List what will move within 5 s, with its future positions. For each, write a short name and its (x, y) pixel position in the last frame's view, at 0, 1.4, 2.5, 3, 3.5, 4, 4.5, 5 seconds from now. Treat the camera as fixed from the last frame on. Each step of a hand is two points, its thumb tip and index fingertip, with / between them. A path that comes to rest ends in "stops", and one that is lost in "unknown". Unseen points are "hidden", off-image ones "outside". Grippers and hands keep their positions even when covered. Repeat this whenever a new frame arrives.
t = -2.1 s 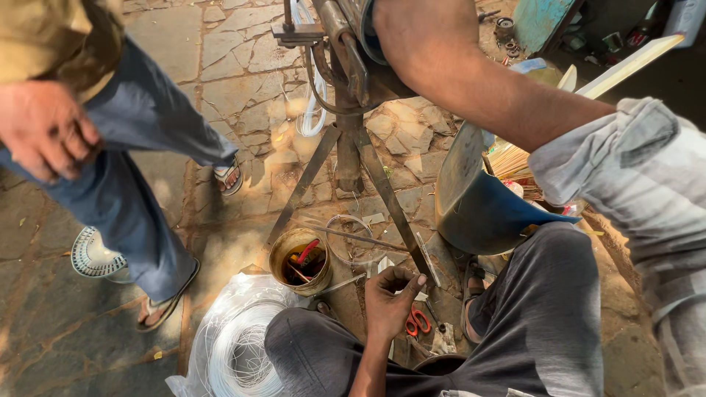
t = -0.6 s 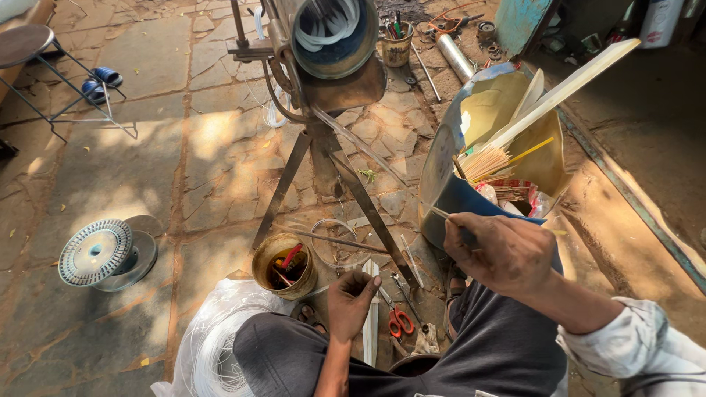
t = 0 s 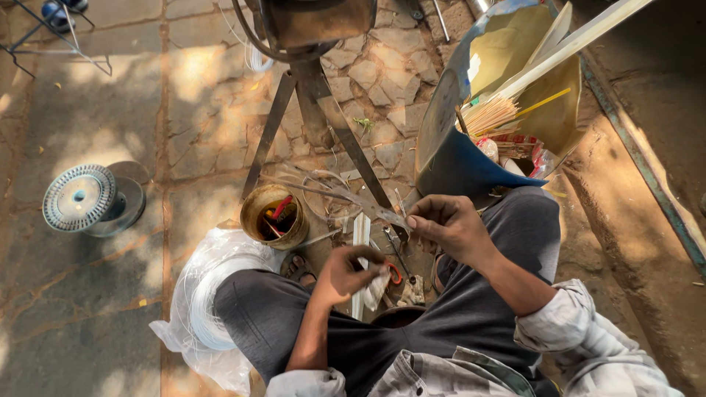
translucent printed plastic strip: (351, 198) (228, 216) (337, 204) (346, 185) (331, 207) (333, 211) (285, 200) (282, 197)
left hand: (385, 269)/(382, 261) (213, 186)/(214, 185) (319, 181)/(319, 177) (345, 170)/(340, 159) (325, 178)/(326, 178) (315, 175)/(321, 177) (234, 178)/(241, 178) (230, 179)/(241, 179)
right hand: (412, 221)/(411, 222) (320, 238)/(322, 229) (333, 178)/(334, 180) (351, 176)/(346, 172) (336, 189)/(335, 187) (333, 192)/(331, 192) (328, 213)/(325, 220) (329, 215)/(329, 216)

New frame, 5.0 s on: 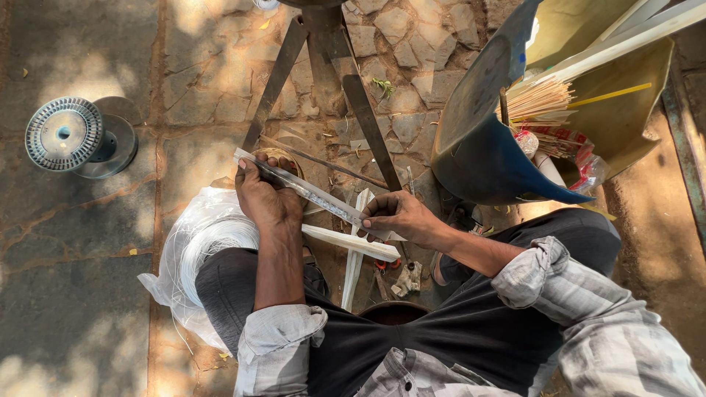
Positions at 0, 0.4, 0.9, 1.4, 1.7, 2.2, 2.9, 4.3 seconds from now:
translucent printed plastic strip: (306, 191) (331, 203) (368, 210) (377, 219) (363, 192) (287, 181) (334, 188) (375, 186)
orange-handled scissors: (383, 260) (383, 260) (383, 260) (383, 260) (383, 260) (393, 261) (411, 262) (399, 230)
left hand: (238, 159)/(252, 159) (250, 155)/(245, 150) (376, 217)/(373, 211) (371, 216)/(365, 214) (333, 207)/(327, 213) (311, 190)/(311, 187) (325, 186)/(320, 177) (359, 194)/(356, 191)
right hand: (365, 223)/(363, 222) (371, 216)/(369, 218) (384, 216)/(388, 215) (381, 216)/(387, 210) (374, 223)/(377, 222) (351, 251)/(354, 240) (388, 272)/(395, 281) (393, 251)/(400, 252)

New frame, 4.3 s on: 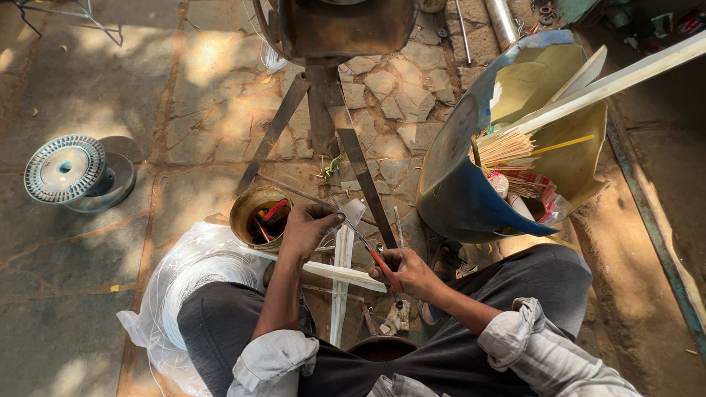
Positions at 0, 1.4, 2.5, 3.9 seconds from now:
translucent printed plastic strip: (353, 212) (363, 216) (369, 203) (439, 100)
orange-handled scissors: (378, 260) (383, 274) stops
left hand: (338, 219)/(336, 217) (360, 212)/(360, 213) (368, 203)/(369, 199) outside
right hand: (369, 272)/(376, 275) (370, 218)/(367, 210) (377, 209)/(375, 199) (447, 115)/(453, 99)

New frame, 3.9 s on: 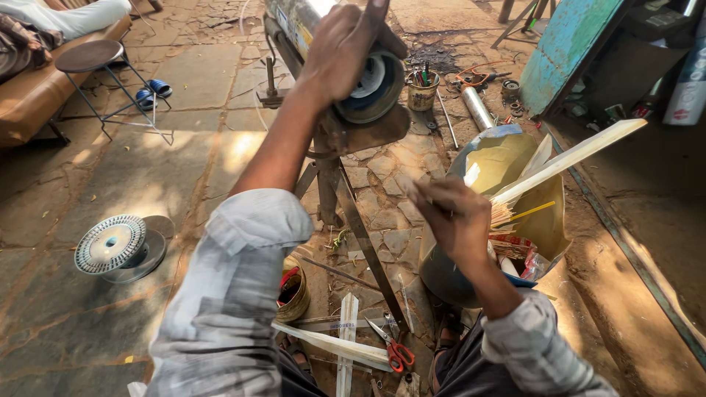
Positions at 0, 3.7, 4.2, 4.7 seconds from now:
translucent printed plastic strip: (407, 185) hidden (318, 362) (306, 289)
steel cylindrical motor housing: (336, 55) hidden hidden (349, 73)
left hand: (366, 2)/(392, 53) (297, 251)/(332, 262) stops

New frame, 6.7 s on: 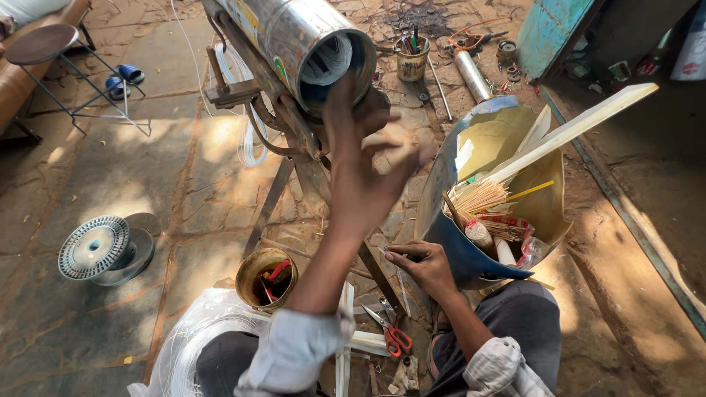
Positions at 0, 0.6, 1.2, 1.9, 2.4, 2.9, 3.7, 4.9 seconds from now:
steel cylindrical motor housing: (303, 44) (307, 39) (267, 29) stops
left hand: (418, 159)/(349, 92) (388, 40)/(356, 51) (369, 230)/(369, 204) (323, 256)/(316, 242) (327, 257)/(321, 244) (324, 257)/(320, 245) (327, 258)/(324, 244) (331, 259)/(326, 246)
right hand: (391, 256)/(390, 248) (394, 261)/(392, 250) (395, 248)/(395, 237) (309, 84)/(314, 74) (328, 66)/(334, 68) (319, 68)/(327, 71) (311, 60)/(318, 56) (302, 57)/(309, 57)

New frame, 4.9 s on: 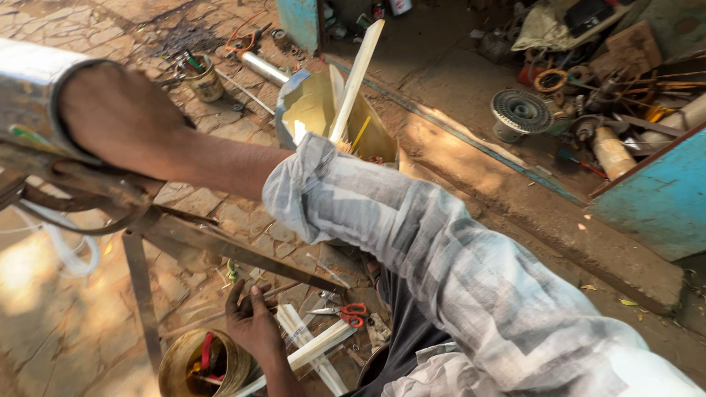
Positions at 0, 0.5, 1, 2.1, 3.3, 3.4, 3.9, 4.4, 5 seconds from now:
translucent printed plastic strip: hidden hidden hidden hidden (289, 275) (291, 277) (129, 113) (118, 140) (285, 182)
steel cylindrical motor housing: (39, 99) (39, 99) (39, 99) (39, 99) (39, 99) (39, 99) (55, 100) (68, 101) (51, 92)
left hand: (256, 288)/(242, 282) (259, 293)/(247, 285) (261, 291)/(250, 283) (250, 287)/(242, 279) (283, 281)/(281, 276) (286, 278)/(284, 274) unknown
right hand: (79, 115)/(88, 110) (93, 121)/(99, 112) (119, 120)/(123, 109) (218, 191)/(215, 193) (298, 272)/(291, 264) (299, 274)/(293, 267) (133, 119)/(129, 104) (139, 145)/(138, 136) (301, 194)/(297, 178)

